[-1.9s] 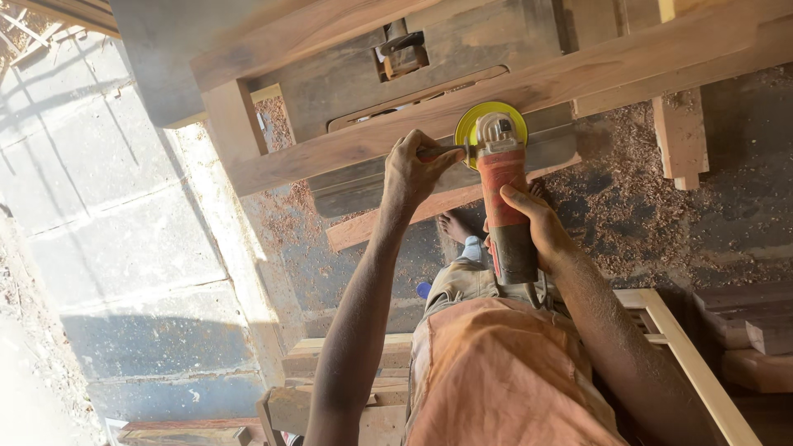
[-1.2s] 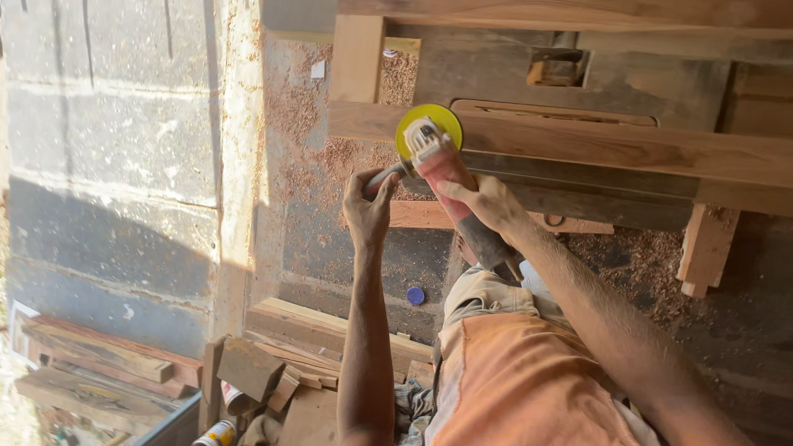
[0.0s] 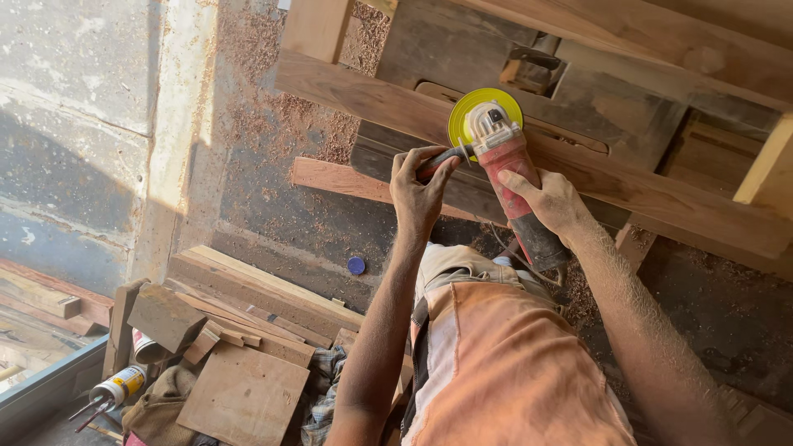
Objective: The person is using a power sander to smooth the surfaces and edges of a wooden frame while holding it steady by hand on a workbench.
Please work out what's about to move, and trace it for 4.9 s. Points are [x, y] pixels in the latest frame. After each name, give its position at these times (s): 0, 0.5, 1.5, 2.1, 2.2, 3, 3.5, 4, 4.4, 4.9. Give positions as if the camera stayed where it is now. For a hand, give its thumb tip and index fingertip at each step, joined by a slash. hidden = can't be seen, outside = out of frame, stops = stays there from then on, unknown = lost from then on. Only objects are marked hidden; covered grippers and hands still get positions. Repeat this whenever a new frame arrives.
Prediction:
red angle grinder with yellow sanding disc: [509, 171] [579, 205] [720, 264] outside outside outside outside outside outside outside
left hand: [456, 161]/[442, 150] [529, 191]/[510, 176] [681, 237]/[661, 219] [772, 273]/[748, 251] outside/[771, 255] outside outside outside outside outside
right hand: [505, 176]/[511, 193] [577, 211]/[573, 222] [717, 269]/[694, 276] outside/[765, 305] outside/[783, 315] outside outside outside outside outside

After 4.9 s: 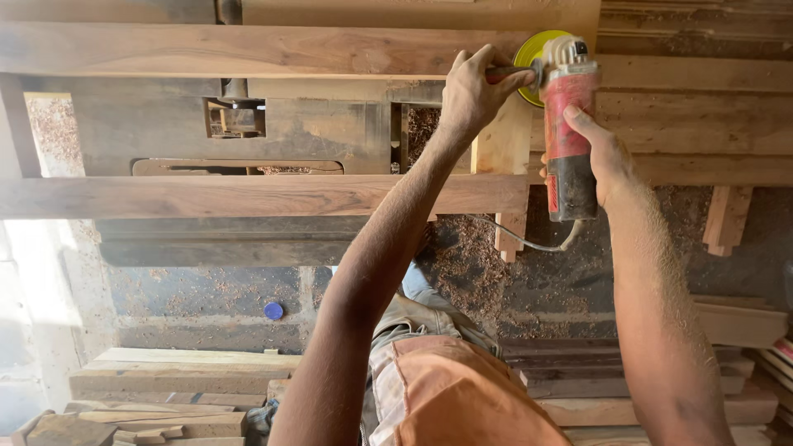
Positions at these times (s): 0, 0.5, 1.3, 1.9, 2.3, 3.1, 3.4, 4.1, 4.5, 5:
red angle grinder with yellow sanding disc: [569, 118] [551, 239] [556, 129] [524, 229] [515, 278] [528, 151] [521, 122] [516, 208] [514, 230] [528, 199]
left hand: [527, 82]/[502, 73] [511, 208]/[491, 193] [516, 98]/[491, 91] [481, 206]/[459, 196] [470, 257]/[453, 240] [484, 127]/[458, 121] [478, 99]/[451, 99] [471, 198]/[446, 198] [471, 220]/[448, 221] [479, 186]/[457, 189]
right hand: [569, 113]/[557, 134] [552, 247]/[538, 252] [558, 125]/[544, 149] [529, 236]/[514, 239] [522, 275]/[509, 278] [533, 145]/[520, 162] [529, 115]/[518, 139] [522, 206]/[509, 224] [519, 230]/[508, 246] [537, 203]/[518, 212]

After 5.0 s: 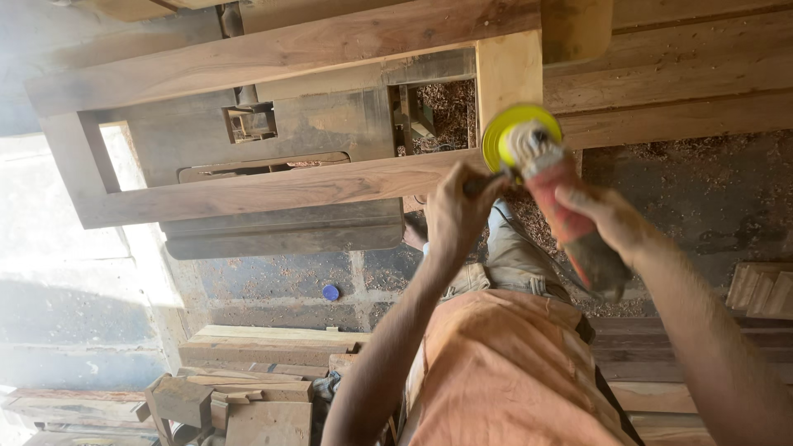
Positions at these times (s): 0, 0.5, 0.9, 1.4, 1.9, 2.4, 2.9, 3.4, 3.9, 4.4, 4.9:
red angle grinder with yellow sanding disc: [556, 193] [571, 133] [562, 212] [548, 214] [541, 122] [568, 215] [609, 221] [602, 130] [447, 142] [595, 140] [671, 169]
left hand: [500, 184]/[479, 188] [513, 115]/[488, 121] [509, 200]/[482, 198] [493, 202]/[472, 203] [483, 109]/[457, 118] [515, 207]/[489, 206] [547, 211]/[521, 202] [535, 127]/[496, 117] [394, 154]/[369, 165] [536, 138]/[495, 143] [546, 206]/[496, 160]
right hand: [564, 198]/[551, 205] [575, 130]/[563, 145] [568, 211]/[555, 223] [554, 213]/[544, 226] [544, 117]/[538, 141] [573, 215]/[559, 225] [611, 235]/[600, 227] [603, 143]/[603, 148] [450, 157]/[457, 151] [599, 147]/[597, 156] [664, 211]/[653, 200]

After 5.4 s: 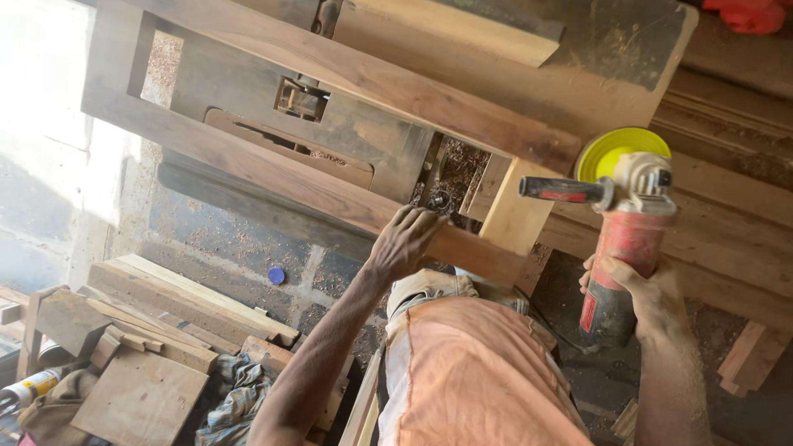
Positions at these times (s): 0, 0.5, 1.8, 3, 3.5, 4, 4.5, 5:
red angle grinder with yellow sanding disc: [628, 235] [460, 166] [605, 227] [590, 243] [585, 245] [438, 154] [541, 191] [597, 224]
left hand: [437, 262]/[447, 215] [396, 169]/[351, 138] [562, 187]/[547, 167] [547, 211]/[527, 195] [541, 210]/[522, 192] [388, 142]/[373, 136] [494, 167]/[475, 155] [554, 191]/[531, 175]
right hand: [607, 267]/[603, 257] [449, 193]/[453, 178] [607, 226]/[594, 236] [590, 246]/[578, 254] [584, 251]/[574, 258] [430, 157]/[439, 167] [538, 195]/[539, 201] [596, 225]/[587, 238]

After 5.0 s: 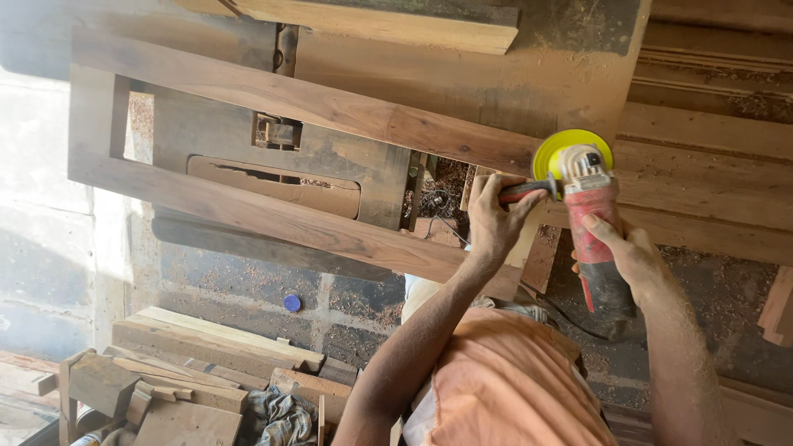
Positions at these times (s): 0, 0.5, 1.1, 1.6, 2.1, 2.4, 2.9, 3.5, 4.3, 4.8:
red angle grinder with yellow sanding disc: [592, 219] [567, 214] [471, 196] [603, 228] [647, 244] [634, 253] [496, 204] [375, 160] [527, 214] [613, 241]
left hand: [542, 195]/[516, 181] [518, 192]/[493, 177] [419, 191]/[399, 189] [554, 209]/[527, 198] [599, 220]/[574, 206] [585, 228]/[561, 212] [443, 195]/[424, 189] [330, 161]/[317, 163] [474, 204]/[451, 197] [560, 221]/[533, 210]
right hand: [591, 220]/[584, 231] [567, 216]/[563, 226] [467, 203]/[473, 206] [604, 230]/[596, 234] [649, 247]/[635, 257] [636, 259]/[624, 260] [496, 209]/[507, 221] [357, 165]/[382, 173] [525, 217]/[531, 229] [615, 242]/[608, 254]

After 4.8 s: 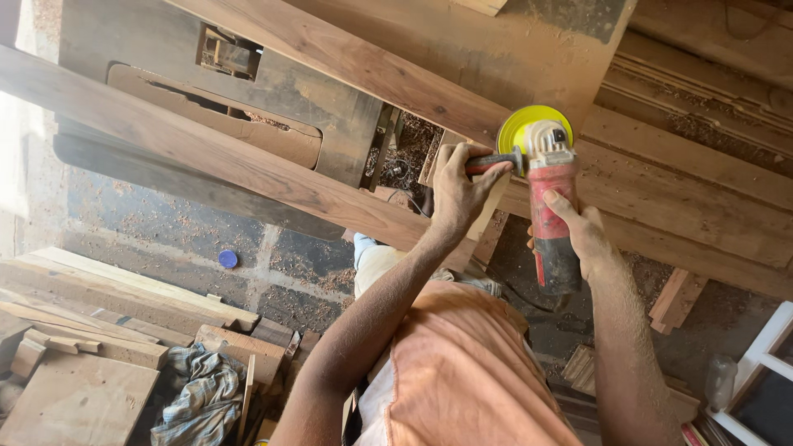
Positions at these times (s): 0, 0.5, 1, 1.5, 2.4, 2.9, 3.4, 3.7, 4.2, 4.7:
red angle grinder with yellow sanding disc: [551, 193] [548, 207] [405, 131] [292, 61] [306, 69] [406, 123] [456, 158] [476, 184] [520, 217] [473, 232]
left hand: [509, 166]/[485, 154] [507, 175]/[486, 159] [356, 112]/[335, 106] [243, 54]/[232, 60] [251, 64]/[243, 69] [349, 105]/[334, 103] [402, 133]/[381, 125] [424, 155]/[404, 144] [481, 185]/[459, 173] [426, 202]/[410, 187]
right hand: [552, 194]/[543, 210] [551, 210]/[540, 219] [401, 130]/[416, 150] [275, 53]/[311, 80] [296, 65]/[326, 87] [399, 118]/[416, 137] [449, 154]/[459, 172] [475, 181]/[481, 200] [526, 217]/[524, 228] [483, 227]/[481, 239]

